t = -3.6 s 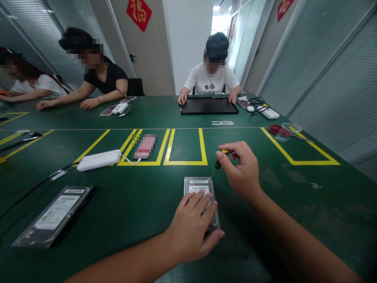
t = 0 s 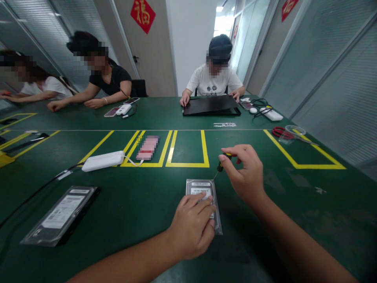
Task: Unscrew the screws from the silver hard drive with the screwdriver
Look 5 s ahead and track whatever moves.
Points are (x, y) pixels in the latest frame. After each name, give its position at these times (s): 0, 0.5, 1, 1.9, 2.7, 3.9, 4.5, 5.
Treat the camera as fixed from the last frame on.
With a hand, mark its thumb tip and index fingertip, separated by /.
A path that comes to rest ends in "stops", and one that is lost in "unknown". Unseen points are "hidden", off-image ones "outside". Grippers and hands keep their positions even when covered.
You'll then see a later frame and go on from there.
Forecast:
left hand: (211, 223)/(219, 209) (212, 224)/(219, 209) (214, 226)/(219, 209) (225, 242)/(223, 219) (222, 237)/(223, 210) stops

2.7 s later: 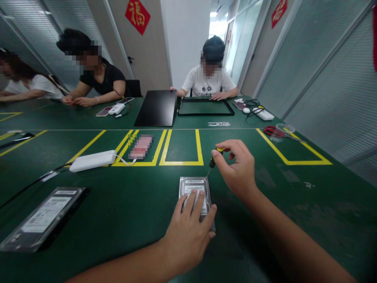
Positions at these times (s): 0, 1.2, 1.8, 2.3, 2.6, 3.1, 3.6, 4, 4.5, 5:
left hand: (214, 233)/(216, 207) (214, 231)/(216, 206) (213, 232)/(216, 207) (213, 231)/(216, 206) (214, 231)/(216, 207) (214, 231)/(216, 206) (214, 231)/(216, 206) (215, 232)/(215, 203) (205, 191)/(203, 184) (205, 182)/(203, 177)

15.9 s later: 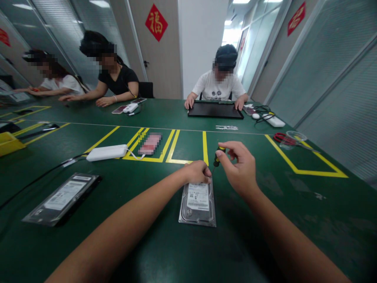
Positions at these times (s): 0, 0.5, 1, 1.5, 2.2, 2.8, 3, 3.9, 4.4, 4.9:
left hand: (209, 183)/(208, 179) (209, 183)/(208, 180) (209, 183)/(209, 179) (209, 183)/(209, 180) (208, 182)/(209, 179) (209, 183)/(209, 180) (209, 182)/(209, 179) (209, 182)/(208, 179) (212, 202)/(210, 192) (214, 231)/(210, 200)

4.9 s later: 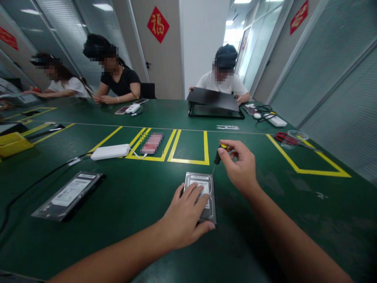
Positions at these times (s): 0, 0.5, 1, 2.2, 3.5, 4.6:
black and yellow screwdriver: (218, 158) (218, 158) (219, 156) (252, 183) (245, 195) (246, 194)
silver hard drive with white label: (199, 197) (199, 197) (199, 197) (204, 195) (207, 195) (208, 195)
left hand: (214, 227)/(210, 198) (209, 231)/(210, 198) (205, 232)/(210, 198) (206, 228)/(214, 198) (210, 228)/(218, 198) (209, 228)/(217, 197)
right hand: (222, 150)/(220, 143) (221, 151)/(220, 142) (215, 155)/(216, 151) (248, 183)/(244, 174) (256, 198)/(240, 190) (314, 194)/(315, 199)

